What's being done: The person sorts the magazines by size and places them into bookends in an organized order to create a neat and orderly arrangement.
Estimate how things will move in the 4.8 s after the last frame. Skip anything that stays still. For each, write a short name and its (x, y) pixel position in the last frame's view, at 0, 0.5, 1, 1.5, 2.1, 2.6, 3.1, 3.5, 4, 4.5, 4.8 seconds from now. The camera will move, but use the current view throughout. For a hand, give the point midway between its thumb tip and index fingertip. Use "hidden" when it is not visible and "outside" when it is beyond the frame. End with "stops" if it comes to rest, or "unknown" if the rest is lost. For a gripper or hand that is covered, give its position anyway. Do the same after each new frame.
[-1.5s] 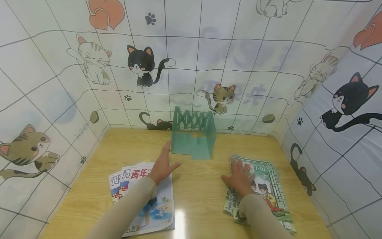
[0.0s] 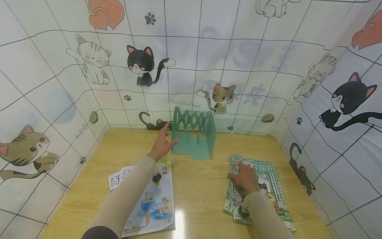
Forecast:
green illustrated magazine: (260, 193) (261, 192) (267, 190) (268, 188) (265, 188) (256, 185) (251, 181) (245, 177) (237, 170) (228, 160) (224, 157)
right hand: (236, 168) (237, 169) (238, 170) (239, 169) (236, 166) (231, 162) (231, 160) (232, 159) (234, 160) (233, 161) (229, 163)

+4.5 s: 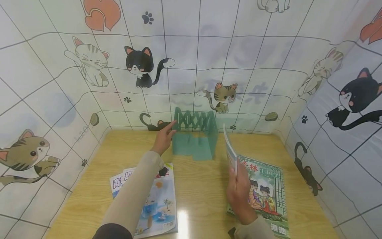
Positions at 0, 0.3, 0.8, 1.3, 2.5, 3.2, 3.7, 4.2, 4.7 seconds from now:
green illustrated magazine: (232, 163) (228, 160) (218, 162) (214, 157) (214, 149) (199, 141) (209, 143) (215, 142) (213, 139)
right hand: (237, 164) (233, 166) (229, 168) (225, 163) (224, 146) (218, 147) (224, 148) (226, 147) (226, 143)

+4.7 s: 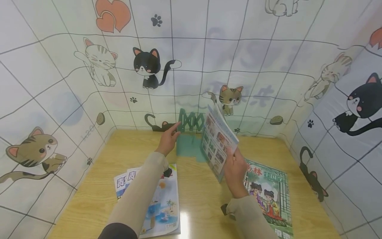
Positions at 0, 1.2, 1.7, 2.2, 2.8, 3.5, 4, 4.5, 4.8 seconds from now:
green illustrated magazine: (218, 141) (219, 139) (214, 136) stops
right hand: (231, 145) (228, 140) (221, 138) (218, 137) (217, 137) (217, 147) (221, 154) (227, 162) (233, 168)

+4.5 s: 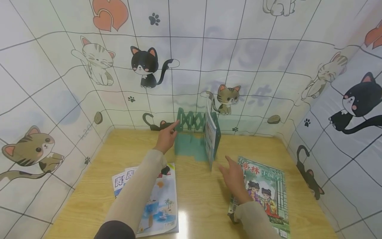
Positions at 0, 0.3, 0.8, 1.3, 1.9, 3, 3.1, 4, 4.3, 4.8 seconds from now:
green illustrated magazine: (260, 195) (260, 195) (260, 195) (260, 195) (260, 195) (267, 187) (267, 187) (263, 185) (261, 181) (252, 172)
right hand: (225, 161) (231, 167) (234, 171) (237, 175) (238, 178) (245, 176) (243, 175) (241, 169) (242, 166) (245, 164)

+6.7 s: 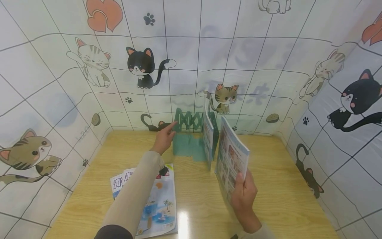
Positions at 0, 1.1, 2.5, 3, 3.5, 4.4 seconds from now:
green illustrated magazine: (232, 164) (225, 158) (219, 143) (220, 146) (219, 147) (217, 140)
right hand: (242, 168) (236, 162) (227, 149) (228, 156) (226, 156) (220, 148)

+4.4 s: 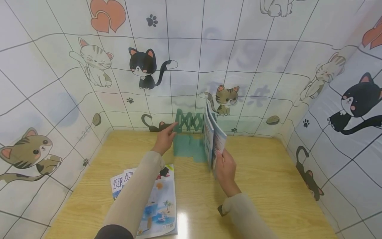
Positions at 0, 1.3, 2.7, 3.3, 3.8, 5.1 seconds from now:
right hand: (221, 149) (217, 144) (220, 142) (220, 136) (219, 134) (218, 134)

